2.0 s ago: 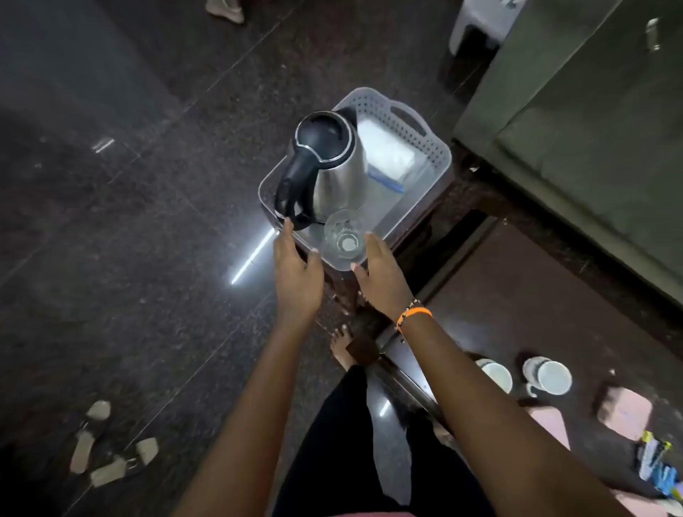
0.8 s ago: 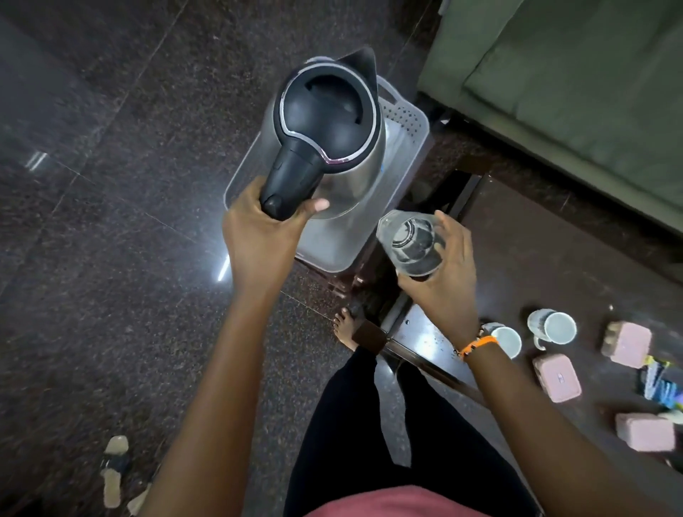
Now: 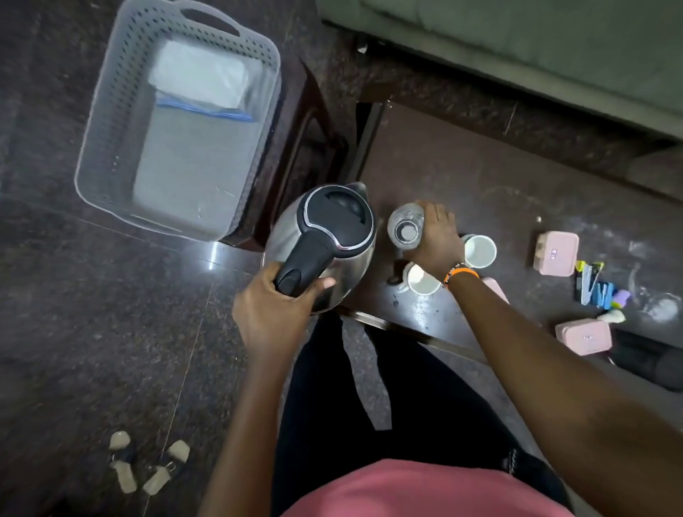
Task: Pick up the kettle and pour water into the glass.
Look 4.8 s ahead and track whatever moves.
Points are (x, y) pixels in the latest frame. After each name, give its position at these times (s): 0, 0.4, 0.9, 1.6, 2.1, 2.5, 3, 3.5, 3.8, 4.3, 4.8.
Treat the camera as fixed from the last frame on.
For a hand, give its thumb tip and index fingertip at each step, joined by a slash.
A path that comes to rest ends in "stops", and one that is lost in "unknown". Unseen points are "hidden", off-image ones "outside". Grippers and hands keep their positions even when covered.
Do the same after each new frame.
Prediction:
steel electric kettle: (323, 245) (356, 264) (385, 271) (415, 258) (422, 259) (418, 258) (419, 257) (420, 261) (418, 261) (419, 262) (423, 263)
clear drinking glass: (408, 227) (407, 218) (411, 219) (414, 217) stops
left hand: (335, 277)/(299, 288) (360, 300)/(332, 306) (375, 301)/(355, 310) (395, 274)/(370, 294) (403, 271)/(378, 292) (404, 270)/(378, 287) (402, 269)/(380, 284) (403, 267)/(380, 284) stops
right hand: (404, 248)/(417, 203) (405, 241)/(415, 195) (424, 248)/(431, 204) (427, 238)/(427, 199) (427, 237)/(428, 199) (426, 237)/(427, 199) (425, 238)/(427, 199) (424, 238)/(427, 199) (425, 237)/(428, 199) stops

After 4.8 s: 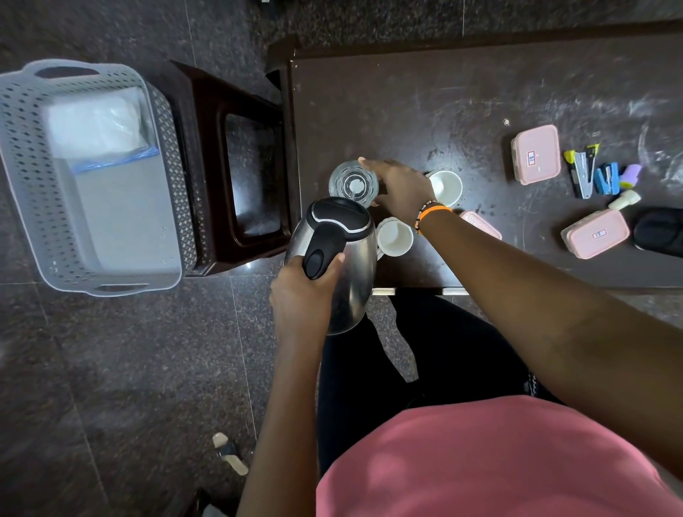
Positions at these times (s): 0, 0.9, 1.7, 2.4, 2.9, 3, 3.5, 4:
left hand: (339, 252)/(322, 280) (340, 249)/(324, 277) (338, 244)/(324, 263) stops

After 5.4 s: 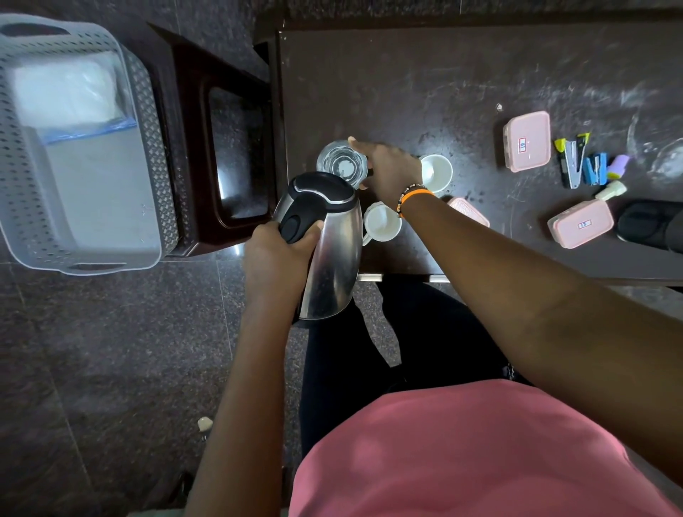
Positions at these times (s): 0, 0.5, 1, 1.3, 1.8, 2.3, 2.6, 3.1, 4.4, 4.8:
left hand: (318, 219)/(305, 245) (319, 217)/(302, 240) (319, 216)/(302, 237) (319, 215)/(302, 237) (320, 213)/(301, 238) (321, 211)/(297, 233) (321, 210)/(297, 230) (326, 211)/(300, 231) (323, 206)/(296, 221) (322, 234)/(309, 260)

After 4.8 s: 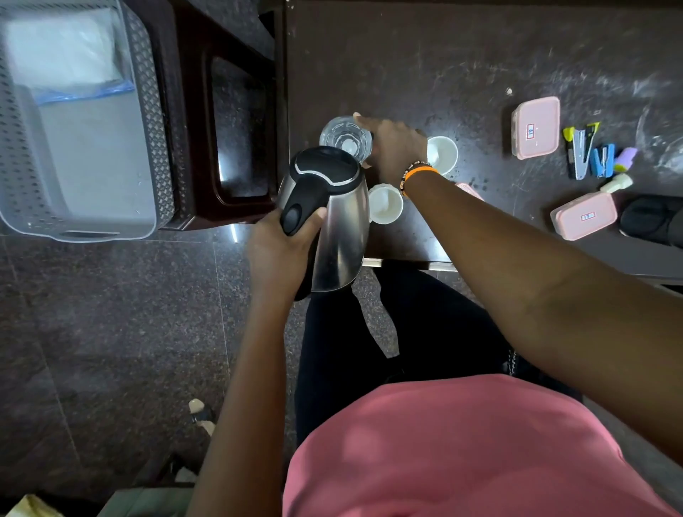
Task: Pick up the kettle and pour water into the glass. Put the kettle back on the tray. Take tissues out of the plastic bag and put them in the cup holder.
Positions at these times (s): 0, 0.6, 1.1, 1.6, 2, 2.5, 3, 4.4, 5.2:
steel electric kettle: (324, 211) (296, 198) (90, 134) (67, 115) (76, 122) (65, 151) stops
clear drinking glass: (346, 139) (346, 144) (346, 144) (346, 144) (346, 144) (340, 146) (400, 101) (515, 112) (507, 105)
left hand: (321, 207)/(307, 233) (256, 265)/(246, 279) outside outside outside (219, 222)/(211, 196) (346, 200)/(349, 177) (425, 170)/(426, 151) (104, 185)/(95, 170)
right hand: (363, 151)/(352, 115) (338, 167)/(350, 114) (170, 170)/(158, 161) (144, 155)/(158, 133) (143, 151)/(162, 141) (325, 177)/(340, 114) (396, 132)/(406, 68) (469, 141)/(474, 101) (109, 133)/(112, 110)

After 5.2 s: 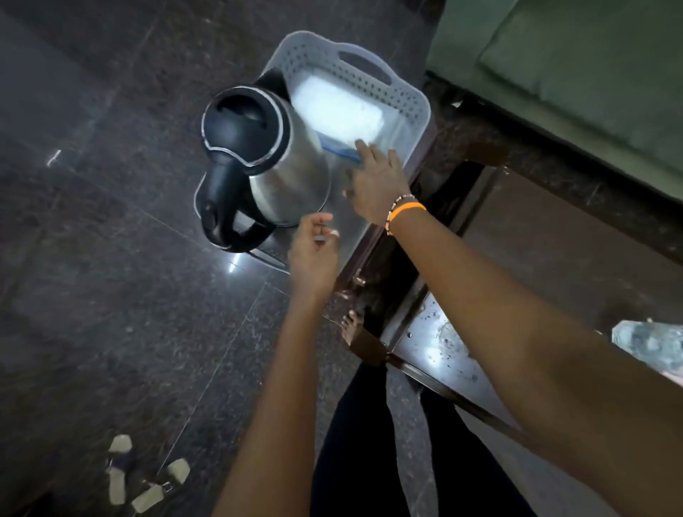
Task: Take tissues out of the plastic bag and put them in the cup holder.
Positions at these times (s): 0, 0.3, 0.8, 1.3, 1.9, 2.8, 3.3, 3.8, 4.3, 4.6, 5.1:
plastic bag with blue zip: (339, 115) (340, 113) (441, 168) (665, 400) outside outside outside outside outside outside outside
left hand: (332, 232)/(333, 216) (328, 231)/(330, 215) (433, 200)/(416, 213) (630, 424)/(650, 430) outside outside outside outside outside outside outside
right hand: (345, 189)/(352, 172) (355, 173)/(352, 151) (462, 223)/(466, 204) (655, 440)/outside outside outside outside outside outside outside outside

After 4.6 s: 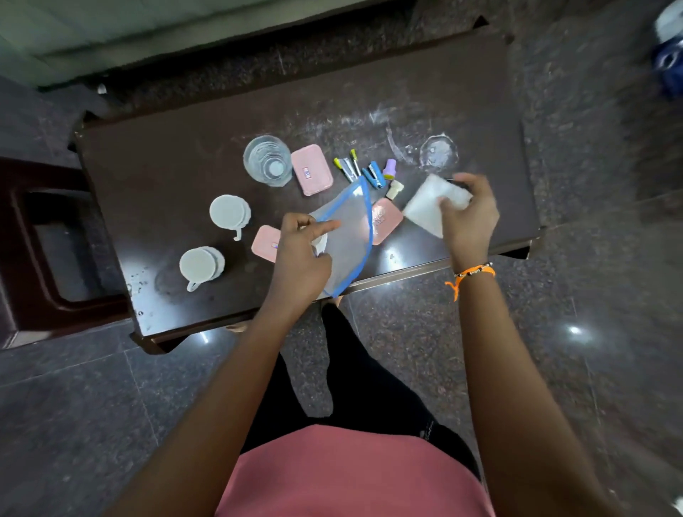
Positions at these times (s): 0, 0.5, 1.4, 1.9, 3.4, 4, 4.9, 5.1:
plastic bag with blue zip: (341, 240) (358, 248) (358, 251) (335, 277) (336, 248) stops
stack of white tissues: (435, 205) (453, 201) (447, 202) (447, 202) (442, 184) (367, 138) (321, 153) (312, 168)
black mesh cup holder: (443, 203) (443, 203) (443, 203) (443, 203) (441, 189) (369, 144) (328, 160) (319, 174)
pink lidded box: (312, 169) (312, 169) (312, 169) (312, 169) (315, 167) (342, 168) (338, 148) (338, 148)
left hand: (312, 254)/(335, 217) (340, 249)/(361, 225) (333, 223)/(296, 191) (317, 265)/(312, 247) (321, 191)/(325, 201) (335, 190)/(337, 199) (274, 192)/(269, 187) (269, 199)/(263, 188)
right hand: (447, 203)/(452, 183) (466, 200)/(464, 188) (372, 262)/(364, 254) (362, 283)/(368, 265) (443, 215)/(438, 216) (385, 166)/(376, 173) (348, 163)/(344, 183) (341, 184)/(335, 195)

